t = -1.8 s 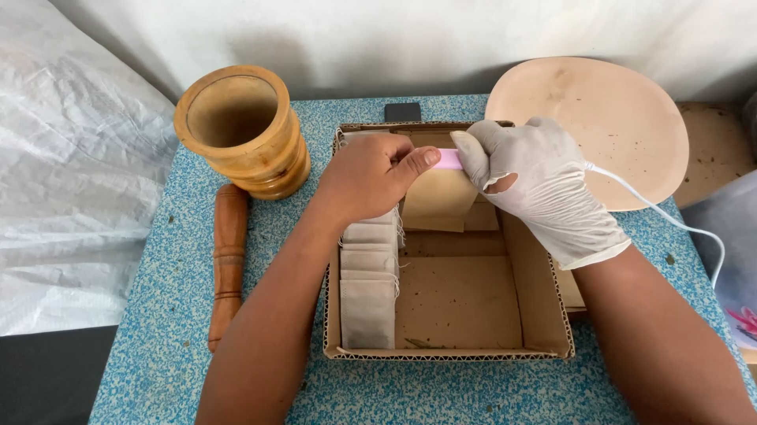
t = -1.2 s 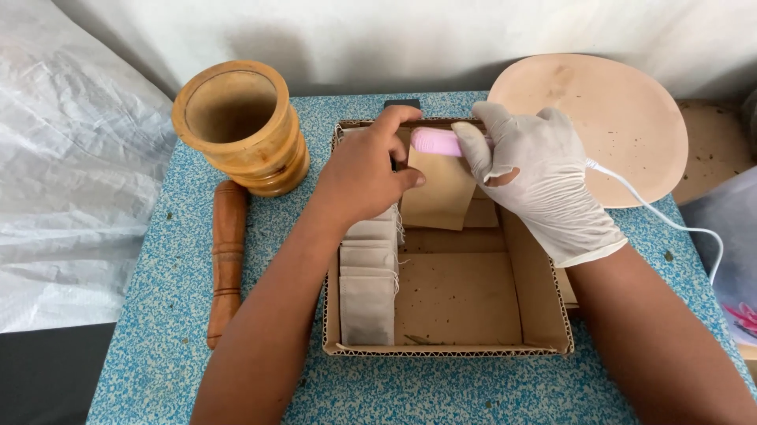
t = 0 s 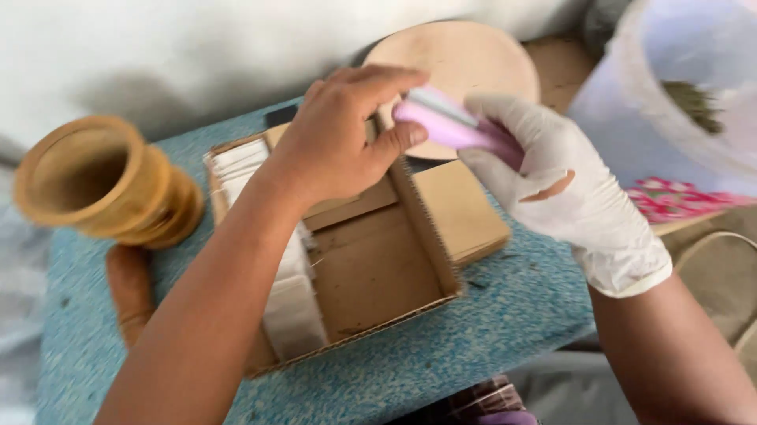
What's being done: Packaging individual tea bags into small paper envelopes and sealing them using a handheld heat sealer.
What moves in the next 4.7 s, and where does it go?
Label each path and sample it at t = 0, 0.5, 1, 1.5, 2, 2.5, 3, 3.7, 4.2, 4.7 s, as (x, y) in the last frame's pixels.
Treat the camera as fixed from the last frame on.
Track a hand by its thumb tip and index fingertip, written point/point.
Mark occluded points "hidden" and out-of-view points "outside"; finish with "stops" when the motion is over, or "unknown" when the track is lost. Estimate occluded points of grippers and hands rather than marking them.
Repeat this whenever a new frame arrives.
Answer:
pink handheld heat sealer: (473, 132) (583, 211) (586, 216) (539, 205) (484, 213) stops
brown paper envelope: (286, 141) (286, 141) (286, 141) (286, 141) (286, 141) (304, 169) (328, 177) (325, 178) (316, 176) (319, 170)
left hand: (420, 129)/(426, 75) (560, 222)/(538, 196) (503, 214)/(510, 199) (448, 180)/(447, 154) (285, 162)/(263, 132) (275, 158)/(257, 126) (305, 157)/(293, 116) (293, 165)/(302, 156) (281, 173)/(289, 161) (284, 175)/(283, 155)
right hand: (471, 154)/(467, 105) (538, 212)/(572, 200) (525, 225)/(544, 186) (492, 205)/(502, 194) (325, 172)/(327, 149) (325, 184)/(335, 178) (333, 144)/(297, 103) (357, 123)/(318, 91) (348, 151)/(338, 159) (343, 142)/(332, 129)

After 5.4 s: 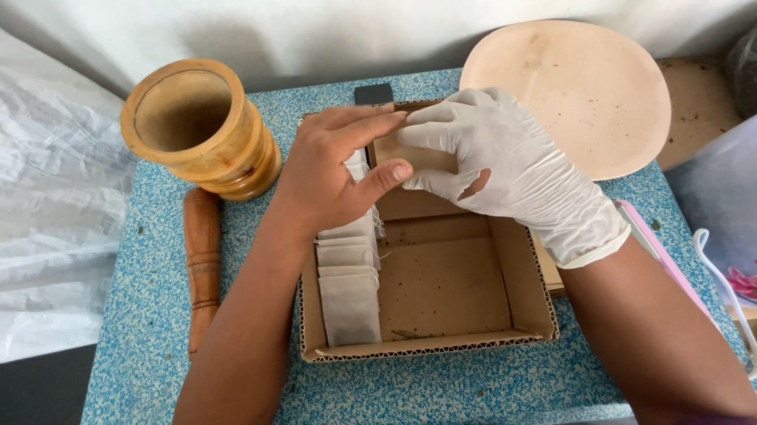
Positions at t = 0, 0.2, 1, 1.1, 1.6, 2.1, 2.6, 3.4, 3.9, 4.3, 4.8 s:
left hand: (409, 166)/(404, 121) (416, 181)/(409, 122) (369, 186)/(371, 187) (352, 206)/(359, 204) (350, 216)/(351, 206) (351, 212)/(357, 205) (347, 213)/(355, 196) (360, 225)/(374, 197) (357, 228)/(373, 200) (363, 230)/(377, 202) (371, 224)/(372, 206)
right hand: (404, 171)/(399, 152) (404, 174)/(408, 152) (401, 208)/(397, 223) (399, 227)/(381, 227) (407, 238)/(373, 246) (417, 241)/(380, 245) (417, 252)/(365, 231) (411, 260)/(370, 236) (414, 257)/(375, 232) (405, 256)/(376, 234) (400, 260)/(364, 232)

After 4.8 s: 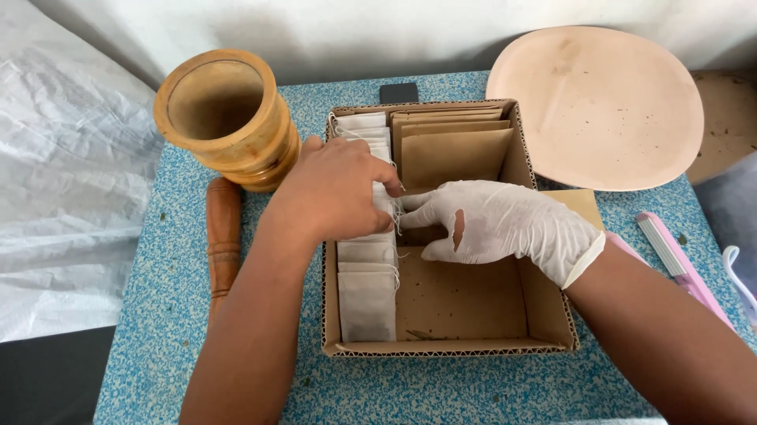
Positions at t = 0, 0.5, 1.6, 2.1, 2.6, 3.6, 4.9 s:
white tea bag: hidden (409, 212) (443, 118) (451, 161) (402, 229) (428, 171) (439, 173)
left hand: (390, 221)/(392, 203) (395, 218)/(392, 205) (393, 208)/(401, 209) (395, 199)/(382, 165) (388, 155)/(382, 134) (394, 166)/(404, 160) (412, 164)/(411, 147)
right hand: (419, 258)/(382, 228) (419, 215)/(411, 212) (469, 144)/(477, 59) (444, 140)/(429, 141) (405, 225)/(396, 212) (456, 178)/(440, 130) (460, 155)/(447, 141)

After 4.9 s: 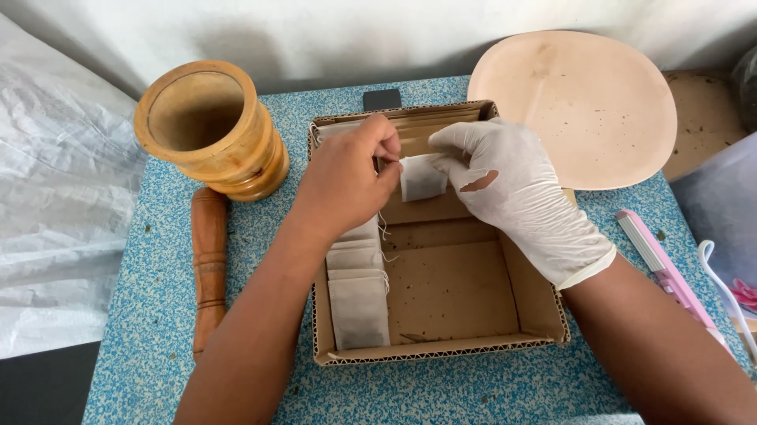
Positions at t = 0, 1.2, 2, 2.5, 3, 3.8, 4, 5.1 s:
pink handheld heat sealer: (669, 282) outside outside (577, 154) (459, 135) (471, 115) (474, 119) (480, 114)
white tea bag: (423, 177) (420, 172) (420, 172) (420, 172) (420, 172) (414, 166) (418, 169) (409, 163)
left hand: (395, 169)/(393, 152) (651, 261)/(651, 233) (637, 231)/(650, 208) (408, 168)/(402, 146) (402, 171)/(400, 138) (400, 156)/(400, 144) (399, 163)/(405, 144) (393, 154)/(379, 123)
right hand: (443, 159)/(429, 145) (686, 276)/(692, 239) (674, 267)/(725, 213) (491, 151)/(488, 112) (439, 153)/(451, 102) (454, 133)/(475, 88) (448, 134)/(475, 88) (451, 134)/(485, 75)

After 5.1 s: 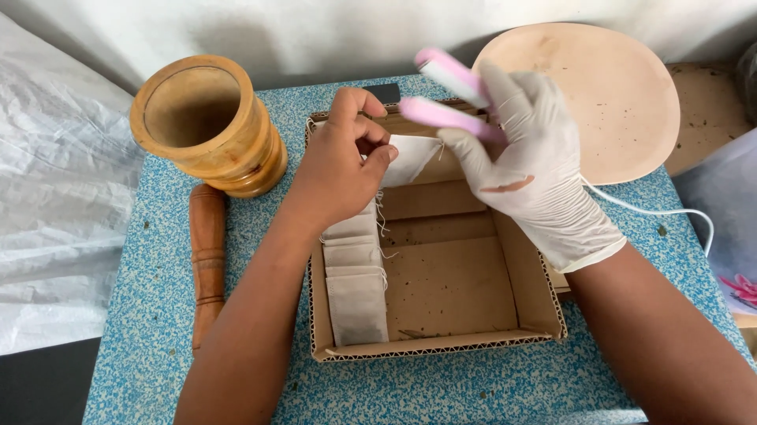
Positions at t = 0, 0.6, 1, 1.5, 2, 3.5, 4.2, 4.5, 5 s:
pink handheld heat sealer: (475, 107) (451, 132) (449, 131) (449, 140) (448, 142) (450, 148) stops
white tea bag: (408, 158) (407, 156) (412, 158) (409, 165) (411, 168) (411, 177) stops
left hand: (392, 150)/(378, 118) (385, 144)/(353, 118) (397, 160)/(369, 109) (397, 155)/(370, 120) (399, 161)/(376, 121) (397, 169)/(392, 135) (395, 170)/(385, 134) (395, 167)/(383, 134) (397, 178)/(388, 139)
right hand: (450, 129)/(484, 69) (432, 148)/(443, 107) (436, 141)/(445, 109) (429, 151)/(439, 113) (427, 151)/(439, 117) (428, 157)/(438, 121) stops

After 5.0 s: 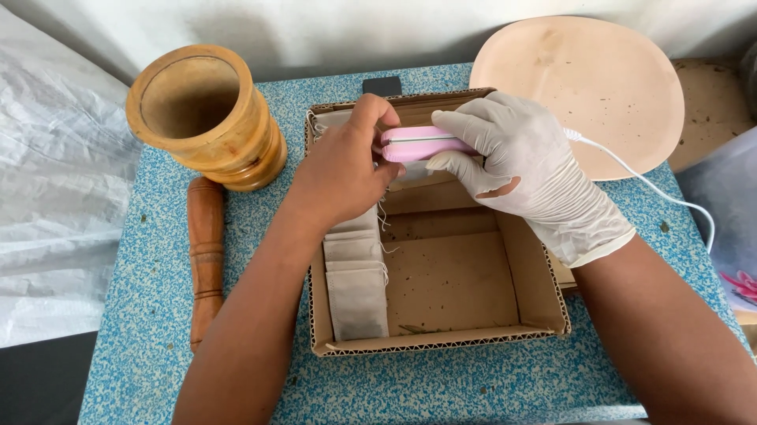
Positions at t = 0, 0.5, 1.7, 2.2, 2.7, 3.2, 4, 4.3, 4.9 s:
left hand: (398, 171)/(389, 132) (393, 166)/(385, 128) (397, 168)/(385, 132) (428, 176)/(412, 137) (419, 160)/(403, 145) (411, 159)/(399, 144) (407, 159)/(396, 145) (410, 155)/(394, 151) (411, 171)/(393, 163)
right hand: (430, 149)/(438, 117) (429, 152)/(437, 113) (431, 148)/(438, 113) (431, 148)/(441, 121) (426, 155)/(429, 94) (425, 148)/(442, 77) (431, 158)/(427, 103) (440, 131)/(440, 108) (426, 169)/(428, 110)

